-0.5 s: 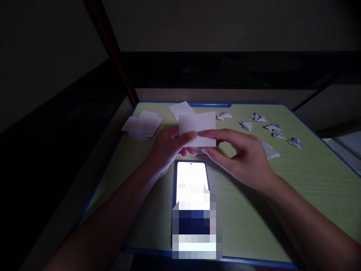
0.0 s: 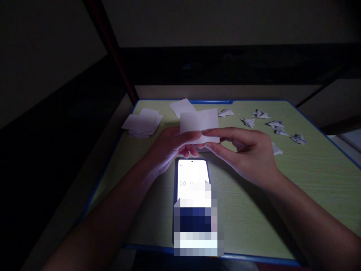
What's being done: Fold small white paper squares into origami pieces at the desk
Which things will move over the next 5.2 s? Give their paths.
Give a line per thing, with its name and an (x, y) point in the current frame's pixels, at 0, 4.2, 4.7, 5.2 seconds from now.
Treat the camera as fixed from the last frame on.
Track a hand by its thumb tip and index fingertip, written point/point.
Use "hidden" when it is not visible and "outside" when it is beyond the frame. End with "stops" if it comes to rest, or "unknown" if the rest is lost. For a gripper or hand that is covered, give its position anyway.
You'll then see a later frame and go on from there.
right hand: (206, 145)/(202, 135) (208, 134)/(213, 141) stops

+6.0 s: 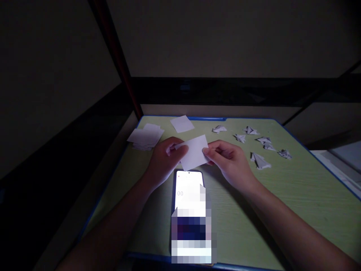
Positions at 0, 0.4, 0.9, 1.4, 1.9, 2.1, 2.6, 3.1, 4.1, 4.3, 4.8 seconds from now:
small white paper sheet: (193, 153) (196, 149) (195, 150) (194, 148) (195, 147) (194, 146) (193, 146) (186, 144) (195, 161) (194, 166) (192, 163)
left hand: (191, 149)/(186, 152) (197, 153)/(195, 155) (195, 152)/(193, 151) (194, 153)/(190, 152) (192, 149)/(189, 152) (191, 150)/(188, 153) (190, 148)/(186, 152) (184, 146)/(179, 151) (181, 137)/(198, 155) (196, 152)/(208, 172) (200, 161)/(206, 166)
right hand: (202, 150)/(204, 155) (207, 146)/(208, 152) (206, 148)/(208, 154) (204, 149)/(206, 155) (205, 151)/(207, 158) (204, 150)/(207, 156) (203, 150)/(205, 156) (217, 156)/(214, 148) (204, 159)/(208, 160) (204, 164)/(208, 167) (204, 149)/(201, 153)

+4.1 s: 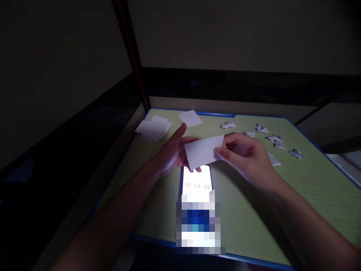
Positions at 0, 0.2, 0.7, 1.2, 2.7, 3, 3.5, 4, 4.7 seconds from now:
small white paper sheet: (205, 152) (204, 157) (202, 153) (203, 150) (207, 147) (208, 147) (209, 148) (214, 150) (217, 149)
left hand: (192, 126)/(207, 147) (208, 141)/(218, 163) (212, 151)/(217, 157) (214, 149)/(216, 151) (218, 149)/(218, 155) (220, 149)/(221, 154) (222, 151)/(222, 160) (225, 154)/(222, 161) (225, 157)/(222, 159)
right hand: (215, 150)/(218, 151) (215, 154)/(218, 158) (216, 139)/(212, 143) (222, 137)/(217, 150) (218, 146)/(214, 148) (218, 146)/(216, 148) (219, 147)/(218, 151) (223, 147)/(224, 148) (228, 145)/(228, 145)

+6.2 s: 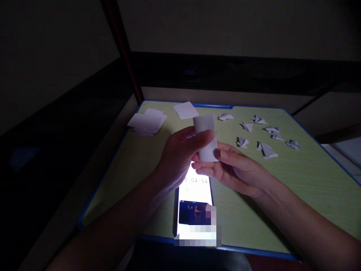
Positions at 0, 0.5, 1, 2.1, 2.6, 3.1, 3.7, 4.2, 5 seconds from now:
small white paper sheet: (206, 138) (206, 139) (200, 135) (206, 147) (207, 148) (209, 143) (207, 141) (207, 137) (210, 139)
left hand: (218, 132)/(213, 140) (218, 133)/(213, 141) (210, 133)/(205, 137) (210, 146)/(214, 142) (212, 147)/(215, 142) (210, 143)/(212, 136) (209, 144)/(212, 137) (206, 141)/(206, 133) (209, 141)/(210, 131)
right hand: (215, 153)/(201, 147) (215, 153)/(201, 150) (204, 151)/(209, 148) (213, 143)/(212, 146) (214, 140)/(214, 145) (217, 136)/(213, 142) (215, 137)/(211, 144) (214, 139)/(208, 141) (219, 135)/(218, 146)

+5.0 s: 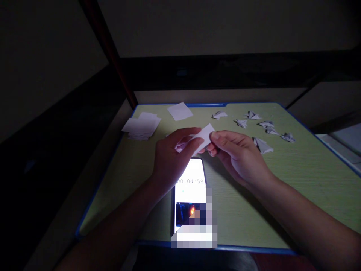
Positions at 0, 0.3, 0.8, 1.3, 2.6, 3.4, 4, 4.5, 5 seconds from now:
left hand: (201, 141)/(201, 132) (202, 144)/(204, 129) (204, 145)/(206, 129) (205, 147)/(211, 132) (206, 150)/(214, 134) (205, 150)/(213, 139) (204, 147)/(206, 140) (204, 145)/(204, 140) (204, 145)/(205, 135)
right hand: (210, 135)/(210, 147) (208, 137)/(209, 150) (209, 137)/(210, 148) (207, 138)/(207, 142) (211, 136)/(208, 141) (209, 139)/(210, 135) (210, 139)/(211, 138) (209, 140)/(210, 136) (213, 137)/(212, 134)

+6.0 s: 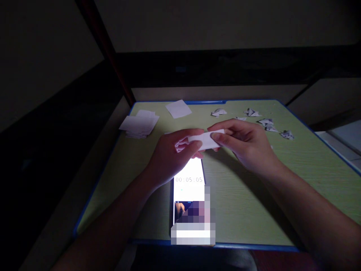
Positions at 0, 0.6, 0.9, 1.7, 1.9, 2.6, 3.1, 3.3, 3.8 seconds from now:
left hand: (203, 145)/(205, 135) (200, 143)/(197, 141) (199, 141)/(199, 140) (198, 140)/(199, 132) (197, 138)/(198, 129) (198, 142)/(197, 137) (197, 141)/(197, 138) (197, 141)/(198, 137) (200, 140)/(202, 135)
right hand: (211, 136)/(208, 134) (207, 139)/(204, 134) (207, 138)/(205, 133) (206, 139)/(203, 131) (207, 139)/(201, 132) (202, 150)/(197, 138) (198, 155)/(193, 137) (200, 153)/(195, 137) (206, 143)/(202, 134)

